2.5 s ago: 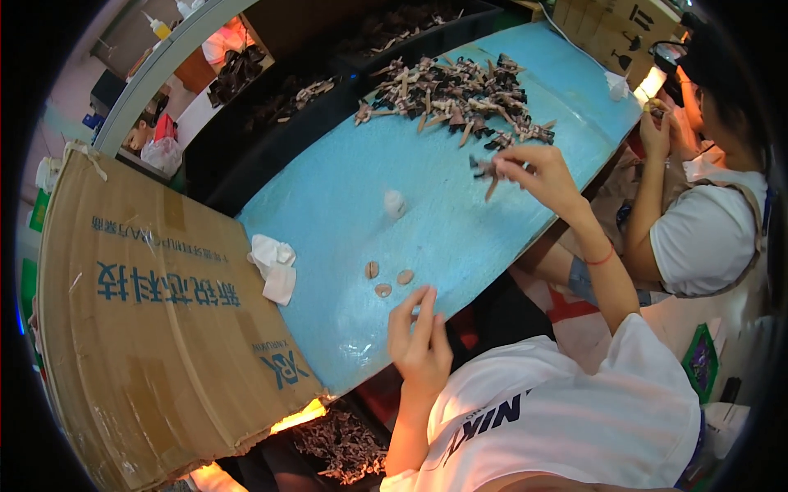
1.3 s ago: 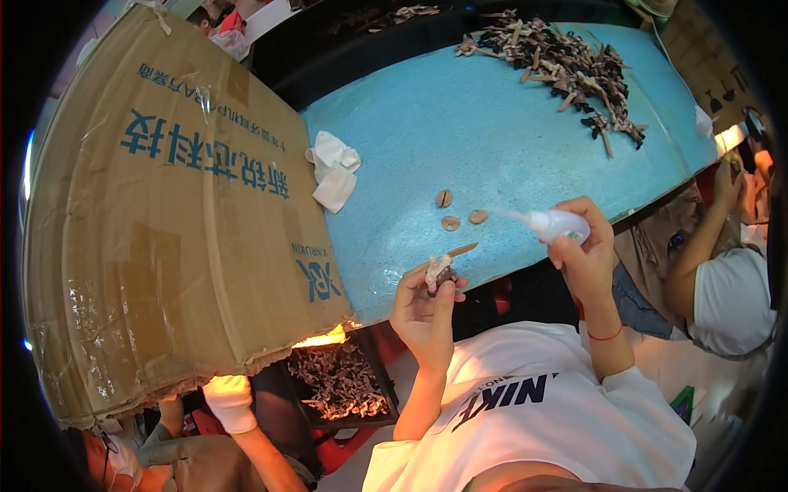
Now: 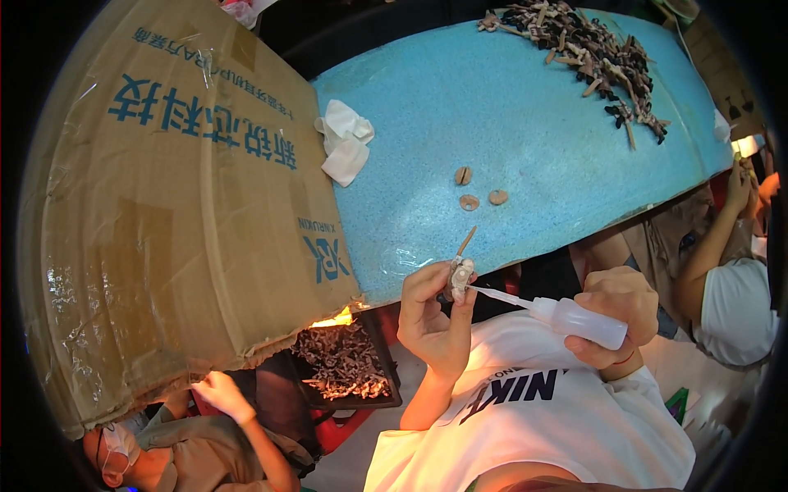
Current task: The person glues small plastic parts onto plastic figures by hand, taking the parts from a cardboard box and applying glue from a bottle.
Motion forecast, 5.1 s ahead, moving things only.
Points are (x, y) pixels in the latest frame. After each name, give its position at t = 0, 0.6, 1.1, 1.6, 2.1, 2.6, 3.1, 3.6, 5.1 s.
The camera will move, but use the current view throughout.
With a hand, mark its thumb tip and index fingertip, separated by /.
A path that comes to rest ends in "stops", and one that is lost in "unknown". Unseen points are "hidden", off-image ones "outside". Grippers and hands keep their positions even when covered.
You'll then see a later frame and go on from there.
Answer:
translucent glue bottle: (581, 322) (580, 324) (577, 328) (595, 322) (591, 321) (593, 326) (597, 326) (583, 334) (590, 326)
left hand: (472, 290)/(448, 274) (470, 293)/(448, 275) (471, 293)/(449, 276) (476, 296)/(453, 279) (478, 300)/(452, 282) (476, 304)/(449, 285) stops
right hand: (553, 341)/(573, 308) (558, 346)/(581, 304) (549, 343)/(577, 310) (563, 342)/(585, 306) (563, 346)/(586, 306) (555, 345)/(585, 311) (559, 343)/(589, 310) (552, 361)/(579, 319) (554, 350)/(582, 315)

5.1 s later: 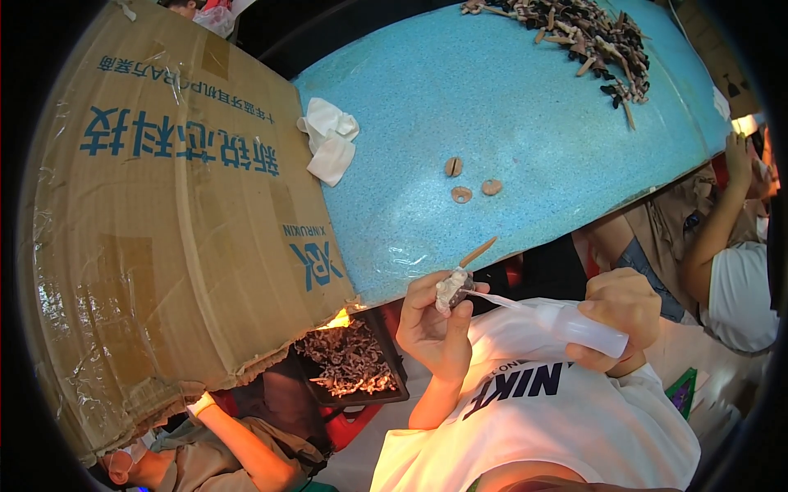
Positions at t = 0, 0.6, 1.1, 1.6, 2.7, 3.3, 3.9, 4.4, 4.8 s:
plastic figure with tan sword: (453, 288) (424, 281) (417, 273) (430, 274) (459, 275) (461, 274) (477, 284) stops
translucent glue bottle: (584, 331) (553, 150) (508, 124) stops
small tan oval plastic part: (491, 187) (491, 187) (491, 187) (501, 204) hidden hidden hidden hidden hidden
left hand: (464, 306)/(438, 286) (431, 297)/(421, 279) (422, 288)/(413, 283) (441, 282)/(419, 272) (443, 282)/(440, 275) (464, 297)/(444, 262) (481, 298)/(462, 264) stops
right hand: (550, 350)/(577, 314) (552, 168)/(550, 144) (520, 168)/(528, 148) (502, 210)/(504, 199) (484, 276)/(483, 266) (488, 279)/(491, 274) (502, 294)/(489, 229) stops

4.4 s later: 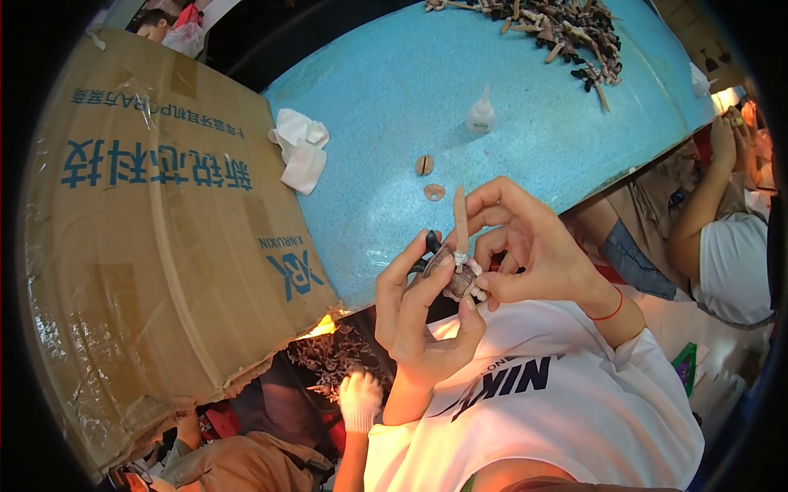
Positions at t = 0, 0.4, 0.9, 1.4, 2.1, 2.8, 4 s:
plastic figure with tan sword: (457, 278) (457, 279) (440, 259) (452, 268) (469, 275) (473, 288) (480, 277)
left hand: (461, 290)/(442, 258) (459, 293)/(445, 260) (402, 287)/(429, 243) (409, 282)/(443, 254) (449, 307)/(465, 242) (496, 305)/(457, 259) (489, 293)/(465, 253)
right hand: (482, 285)/(466, 218) (482, 288)/(467, 218) (476, 273)/(467, 219) (478, 284)/(475, 246) (499, 289)/(496, 249) (493, 308)/(498, 217) (498, 281)/(478, 209)

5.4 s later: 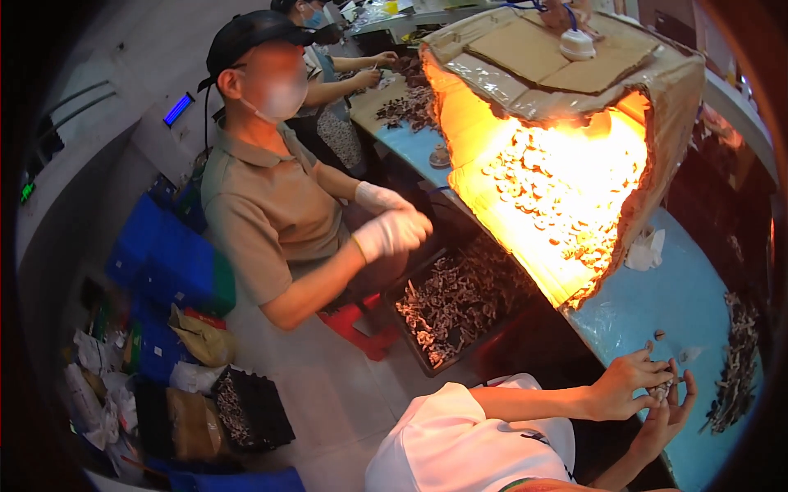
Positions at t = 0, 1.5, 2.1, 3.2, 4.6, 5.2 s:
plastic figure with tan sword: (660, 386) (671, 419) (654, 430) (653, 373) (655, 373) (730, 337)
left hand: (647, 409)/(669, 376) (654, 438)/(683, 413) (636, 443)/(667, 420) (639, 337)/(662, 366) (642, 340)/(656, 374) (627, 368)/(637, 378)
right hand: (666, 397)/(687, 370) (673, 431)/(703, 403) (649, 445)/(686, 418) (660, 399)/(671, 385) (646, 385)/(667, 384) (738, 334)/(730, 343)

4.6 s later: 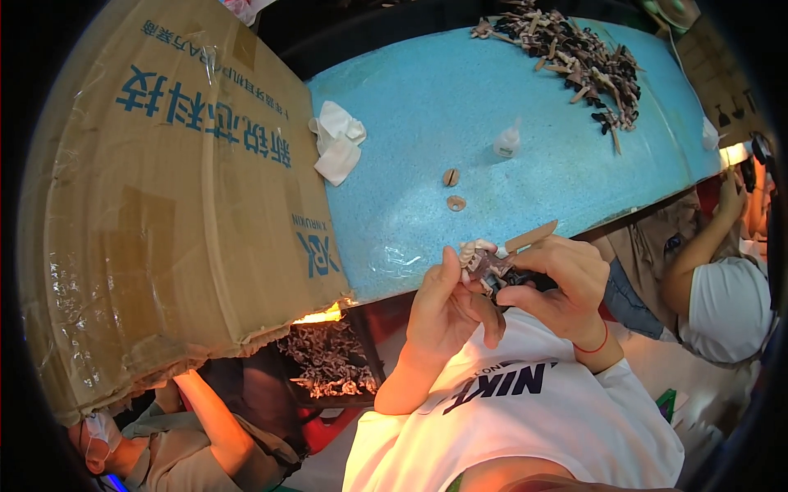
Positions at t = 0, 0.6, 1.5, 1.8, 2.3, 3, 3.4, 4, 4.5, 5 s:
plastic figure with tan sword: (489, 264) (534, 76) hidden hidden hidden hidden hidden hidden hidden hidden
translucent glue bottle: (507, 141) (507, 141) (507, 141) (507, 141) (507, 141) (507, 141) (542, 174) (588, 324) (578, 326) (575, 330)
plastic figure with tan sword: (609, 121) hidden hidden (601, 124) (575, 161) (469, 259) (453, 259) (458, 273) stops
left hand: (432, 250)/(494, 250) (459, 276)/(484, 258) (468, 279)/(489, 267) (460, 275)/(483, 271) (493, 265)/(502, 249) (469, 264)/(473, 250) (462, 270)/(456, 254) (464, 278)/(448, 262) (464, 283)/(449, 266) (462, 285)/(449, 266)
right hand: (492, 303)/(517, 267) (542, 62)/(543, 79) (578, 89)/(575, 87) (614, 116)/(621, 106) (607, 177)/(608, 163) (527, 174)/(529, 147) (535, 183)/(538, 170) (560, 335)/(586, 306) (549, 339)/(576, 311) (545, 345)/(574, 314)

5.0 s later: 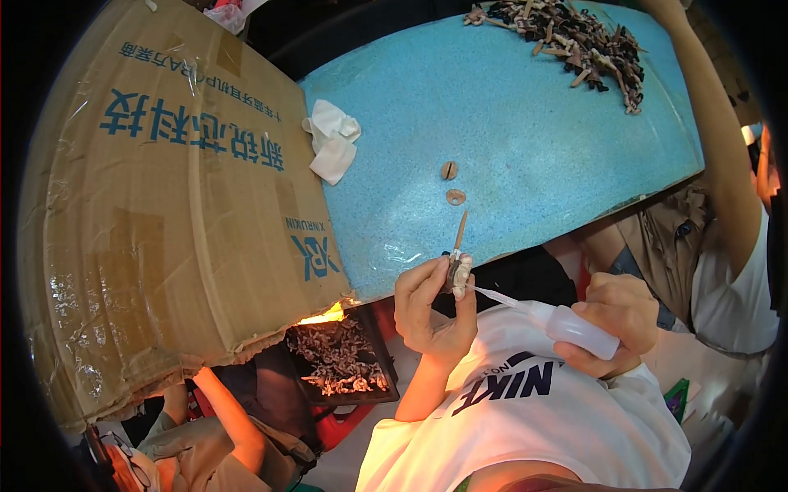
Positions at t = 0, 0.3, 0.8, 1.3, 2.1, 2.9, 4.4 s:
translucent glue bottle: (575, 331) (575, 331) (576, 329) (588, 327) (586, 324) (586, 315) (579, 316)

